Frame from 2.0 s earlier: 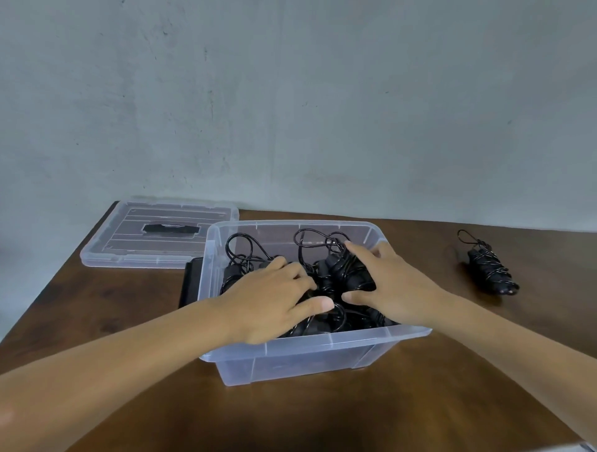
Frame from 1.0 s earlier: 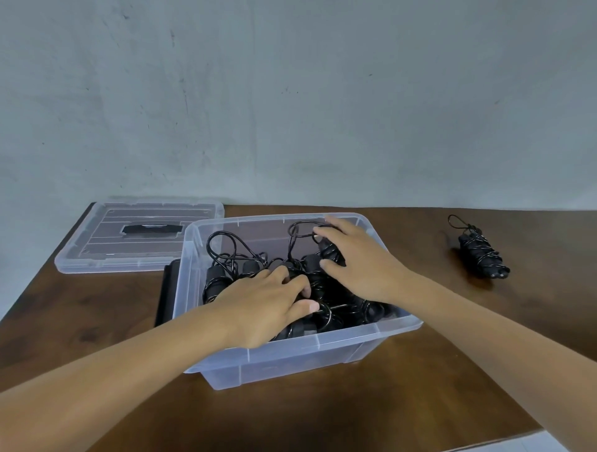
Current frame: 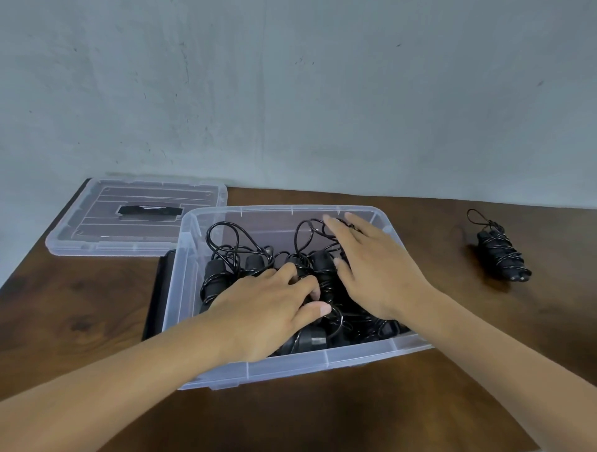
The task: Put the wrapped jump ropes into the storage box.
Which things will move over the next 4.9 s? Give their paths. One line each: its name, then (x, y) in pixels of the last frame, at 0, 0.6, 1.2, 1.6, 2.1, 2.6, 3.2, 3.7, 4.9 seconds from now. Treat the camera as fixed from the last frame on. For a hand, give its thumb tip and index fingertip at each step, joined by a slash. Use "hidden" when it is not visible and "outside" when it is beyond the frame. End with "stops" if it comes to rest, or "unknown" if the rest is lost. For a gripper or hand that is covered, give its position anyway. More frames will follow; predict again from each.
black wrapped jump rope: (502, 253) (502, 253) (502, 253) (502, 253) (502, 253) (502, 247) (490, 215) (443, 185) (267, 252)
left hand: (327, 302)/(317, 296) (326, 301)/(316, 298) (328, 306)/(319, 288) (333, 292)/(320, 281) (417, 218)/(405, 228) (504, 223)/(489, 232) (467, 213)/(453, 221) (460, 157)/(425, 184) (287, 274)/(279, 218)
right hand: (336, 252)/(327, 210) (344, 256)/(334, 216) (324, 263)/(323, 226) (335, 248)/(327, 210) (460, 227)/(438, 218) (484, 257)/(509, 234) (488, 225)/(484, 197) (459, 202)/(422, 154) (351, 233)/(327, 220)

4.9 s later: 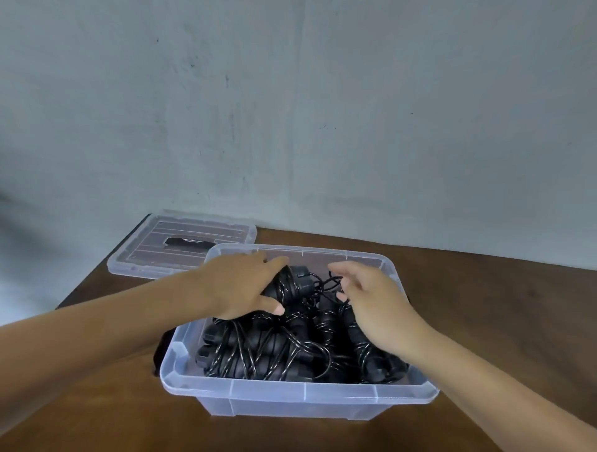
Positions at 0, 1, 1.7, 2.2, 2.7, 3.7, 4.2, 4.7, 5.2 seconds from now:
black wrapped jump rope: (272, 287) (279, 290) (283, 281) (277, 284) stops
left hand: (285, 308)/(288, 258) (287, 302)/(301, 263) (308, 319)/(311, 254) (310, 335)/(307, 260) (303, 357)/(291, 259) (297, 325)/(280, 249) (223, 242)/(223, 242) (173, 233)/(172, 237) (162, 239)/(152, 240)
right hand: (346, 276)/(327, 263) (301, 321)/(317, 316) (306, 308)/(328, 250) (304, 305)/(321, 257) (308, 307)/(312, 264) (321, 284)/(316, 262) (274, 227)/(266, 230) (219, 237)/(238, 233) (218, 259)/(241, 249)

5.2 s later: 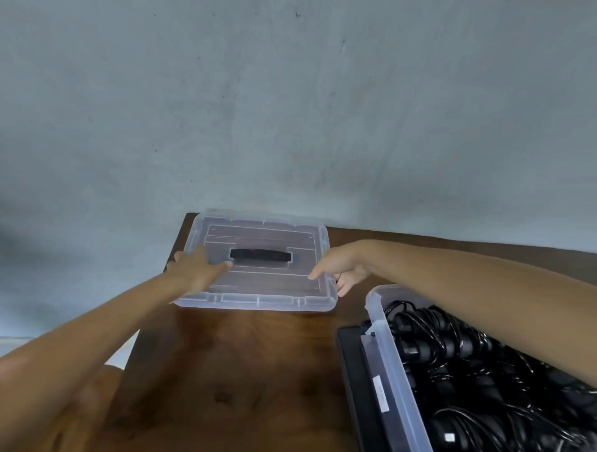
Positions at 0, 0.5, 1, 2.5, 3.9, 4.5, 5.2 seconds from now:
clear plastic lid with black handle: (259, 260) (256, 250) (300, 244) (537, 379) (492, 352) (508, 364) (509, 361)
left hand: (239, 257)/(211, 252) (222, 239)/(203, 239) (242, 229)/(213, 226) (475, 366)/(404, 319) (393, 327)/(337, 344) (383, 358)/(362, 331) (394, 317)/(361, 322)
right hand: (313, 280)/(324, 260) (324, 241)/(334, 231) (403, 220)/(400, 210) outside outside outside outside

